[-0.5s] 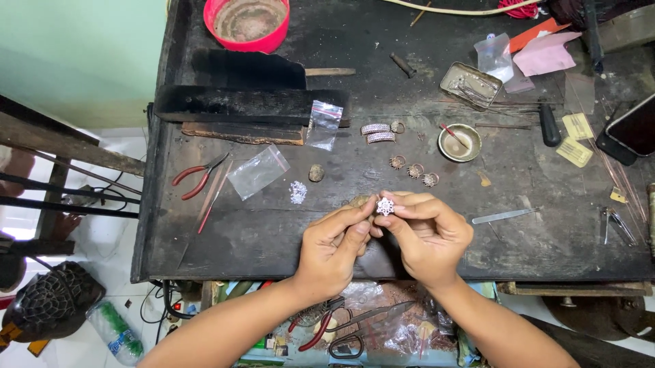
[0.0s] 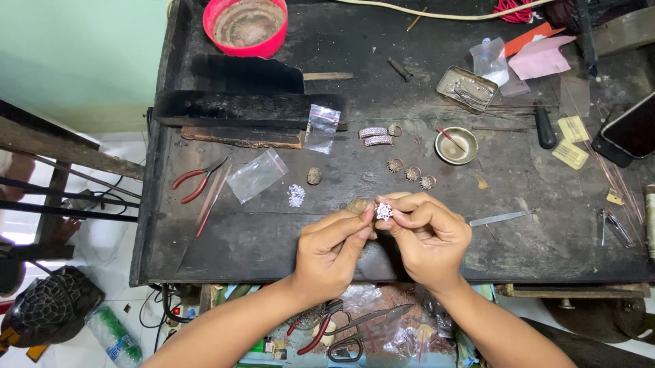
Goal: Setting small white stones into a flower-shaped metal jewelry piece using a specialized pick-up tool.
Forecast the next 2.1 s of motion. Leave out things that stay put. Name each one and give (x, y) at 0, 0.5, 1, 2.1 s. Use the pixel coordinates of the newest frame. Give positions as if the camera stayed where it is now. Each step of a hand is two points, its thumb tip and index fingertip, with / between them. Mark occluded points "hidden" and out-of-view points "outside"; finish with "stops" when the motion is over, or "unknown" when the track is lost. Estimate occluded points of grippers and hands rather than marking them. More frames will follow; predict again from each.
flower-shaped jewelry piece with white stones: (384, 212) (387, 211) (386, 209) (364, 194)
left hand: (367, 231)/(376, 214) (365, 228)/(377, 212) (361, 226)/(373, 217) (286, 199)/(306, 188)
right hand: (385, 215)/(401, 232) (393, 210)/(407, 231) (392, 210)/(404, 229) (361, 202)/(375, 200)

